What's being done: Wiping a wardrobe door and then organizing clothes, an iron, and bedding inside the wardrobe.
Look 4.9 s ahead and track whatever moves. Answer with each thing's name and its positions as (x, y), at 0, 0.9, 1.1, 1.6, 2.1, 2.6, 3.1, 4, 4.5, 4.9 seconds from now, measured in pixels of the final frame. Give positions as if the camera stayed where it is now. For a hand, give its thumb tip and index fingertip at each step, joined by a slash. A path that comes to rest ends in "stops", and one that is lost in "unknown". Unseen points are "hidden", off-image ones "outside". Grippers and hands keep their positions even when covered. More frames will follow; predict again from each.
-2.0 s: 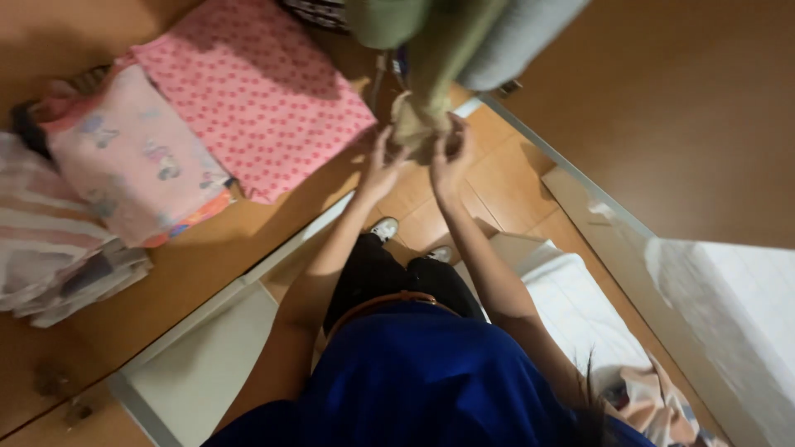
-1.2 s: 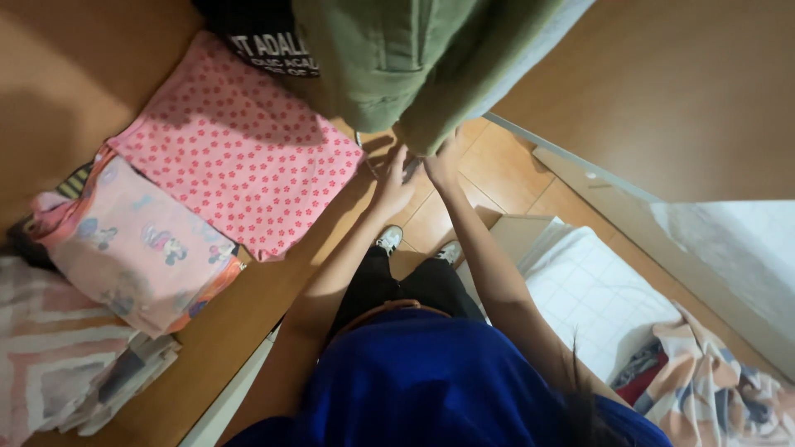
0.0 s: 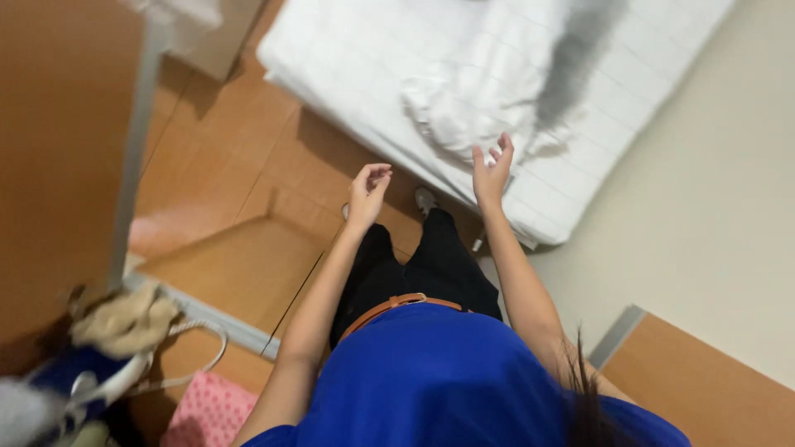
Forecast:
gray feather duster: (574, 62) (602, 42) (663, 41) outside stops
crumpled white checked sheet: (491, 75) (491, 75) (512, 61) (503, 85) (478, 115) (423, 45) (435, 19) stops
folded white checked sheet: hidden hidden (631, 9) (631, 9) (631, 9) (520, 44) (543, 16) (532, 33) (542, 47) (520, 68)
left hand: (387, 174)/(387, 166) (493, 107)/(446, 75) (487, 104)/(452, 78) (482, 169)/(486, 150) (449, 201)/(442, 159) (417, 110)/(397, 91) (511, 66)/(493, 38) (496, 60)/(476, 38) (475, 45)/(467, 44) (472, 57)/(457, 63)
right hand: (474, 147)/(503, 132) (533, 175)/(529, 176) (555, 174)/(553, 176) (520, 111)/(526, 112) (482, 144)/(478, 142) (507, 109)/(519, 118) (530, 81)/(542, 73) (547, 77)/(555, 69) (549, 93)/(563, 85) (531, 94)/(552, 89)

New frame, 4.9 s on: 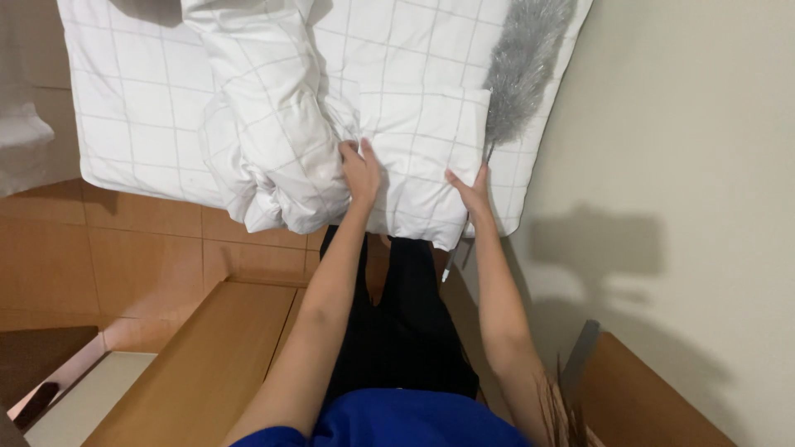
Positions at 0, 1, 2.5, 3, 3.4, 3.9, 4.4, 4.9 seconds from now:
folded white checked sheet: (420, 161) (285, 362) outside outside outside outside stops
left hand: (369, 140)/(356, 144) (276, 424)/(289, 398) outside outside outside outside outside outside
right hand: (449, 170)/(474, 154) (372, 346)/(354, 316) outside outside outside outside outside outside

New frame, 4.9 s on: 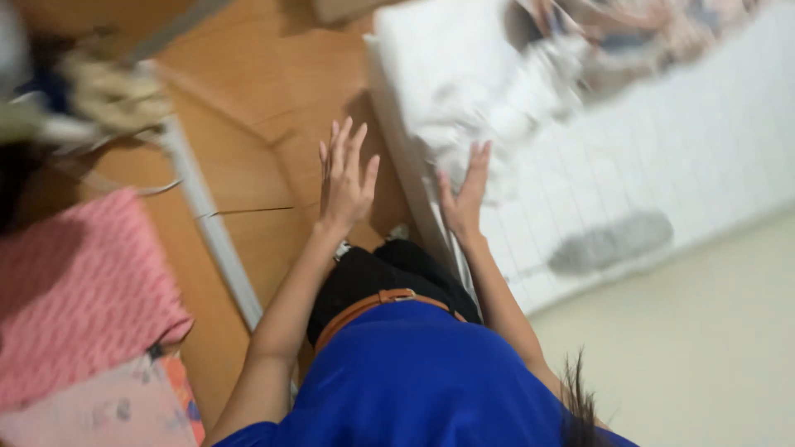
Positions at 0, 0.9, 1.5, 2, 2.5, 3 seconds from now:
wooden wardrobe door: (137, 22) (137, 22) outside outside outside outside
left hand: (375, 161)/(361, 127) (462, 0)/outside outside outside outside (166, 71)/(63, 38)
right hand: (438, 174)/(472, 143) (525, 47)/(570, 20) outside outside outside (200, 145)/(172, 104)

